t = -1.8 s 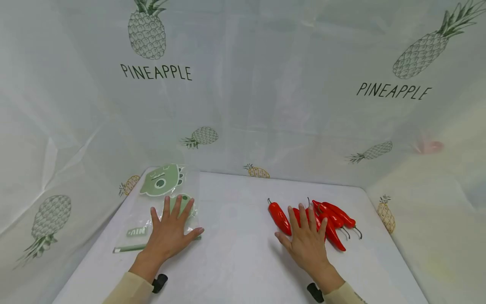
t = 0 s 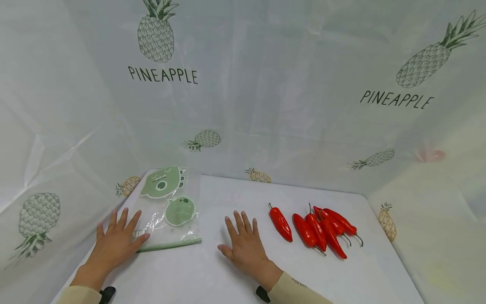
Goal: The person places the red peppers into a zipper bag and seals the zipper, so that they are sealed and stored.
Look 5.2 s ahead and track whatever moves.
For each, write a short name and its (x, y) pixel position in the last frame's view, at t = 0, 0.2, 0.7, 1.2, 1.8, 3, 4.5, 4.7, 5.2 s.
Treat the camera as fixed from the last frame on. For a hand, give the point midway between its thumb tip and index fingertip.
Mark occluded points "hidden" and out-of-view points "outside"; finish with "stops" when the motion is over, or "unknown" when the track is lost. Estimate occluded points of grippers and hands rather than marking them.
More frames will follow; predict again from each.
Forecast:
clear zipper bag with green dinosaur print: (167, 208) (167, 209) (178, 212) (199, 217) (199, 224) (199, 231) (198, 226) (199, 224) (201, 223)
left hand: (141, 225) (136, 235) (170, 245) (201, 253) (212, 265) (224, 257) (239, 229) (237, 222) (235, 216)
right hand: (222, 236) (208, 241) (210, 252) (237, 249) (243, 237) (253, 230) (283, 214) (282, 213) (278, 215)

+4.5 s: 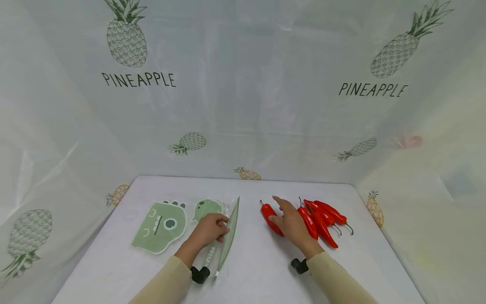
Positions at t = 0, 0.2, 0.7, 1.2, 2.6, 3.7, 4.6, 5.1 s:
clear zipper bag with green dinosaur print: (188, 230) (188, 228) (190, 226) (190, 225) (194, 227) (204, 222) (214, 221) (217, 220)
red pepper: (272, 219) (272, 219) (272, 219) (271, 219) (263, 210) (241, 225) (245, 221) (246, 219)
left hand: (229, 229) (227, 223) (225, 217) (224, 216) (229, 219) (229, 208) (225, 210) (227, 217)
right hand: (273, 210) (272, 210) (269, 212) (267, 214) (262, 201) (238, 216) (243, 211) (244, 208)

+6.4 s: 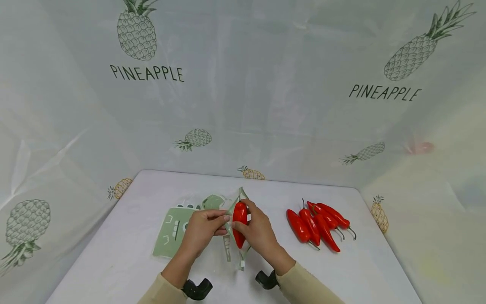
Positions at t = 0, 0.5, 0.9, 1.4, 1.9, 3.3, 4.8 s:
red pepper: (240, 224) (240, 223) (239, 224) (238, 225) (207, 241) hidden hidden
red pepper: (298, 225) (298, 225) (298, 225) (298, 225) (298, 225) (296, 225) (286, 226)
right hand: (236, 215) (236, 215) (237, 215) (237, 215) (237, 215) (304, 215) (289, 222)

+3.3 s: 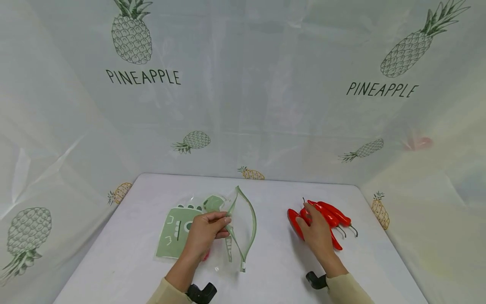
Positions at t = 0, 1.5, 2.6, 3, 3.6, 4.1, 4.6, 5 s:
red pepper: (297, 225) (287, 226) (277, 216) (280, 211) (279, 209) (278, 210) (275, 209) (266, 208)
right hand: (304, 214) (290, 222) (281, 213) (282, 208) (284, 203) (283, 205) (280, 203) (271, 202)

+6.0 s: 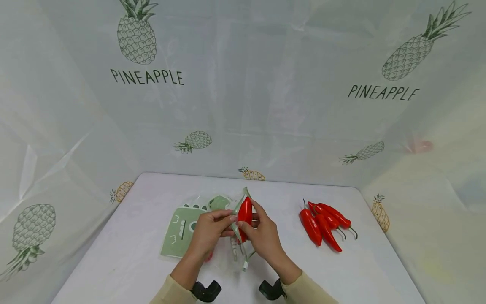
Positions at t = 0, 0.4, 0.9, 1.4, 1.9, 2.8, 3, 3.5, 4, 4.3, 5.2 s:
red pepper: (245, 220) (244, 219) (245, 219) (228, 223) (220, 232) stops
red pepper: (311, 227) (311, 227) (311, 227) (311, 227) (311, 227) (311, 227) (311, 227) (310, 224) (307, 224) (303, 224) (298, 225)
right hand: (244, 214) (244, 211) (245, 211) (245, 213) (246, 212) (296, 205) (307, 209) (314, 217) (313, 217) (310, 215) (299, 218)

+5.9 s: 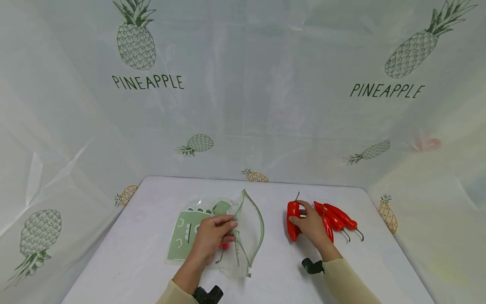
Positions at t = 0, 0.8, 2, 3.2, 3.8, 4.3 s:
red pepper: (293, 220) (286, 217) (264, 216) (244, 228) stops
right hand: (297, 213) (290, 208) (266, 205) (243, 218) (246, 218) (247, 219)

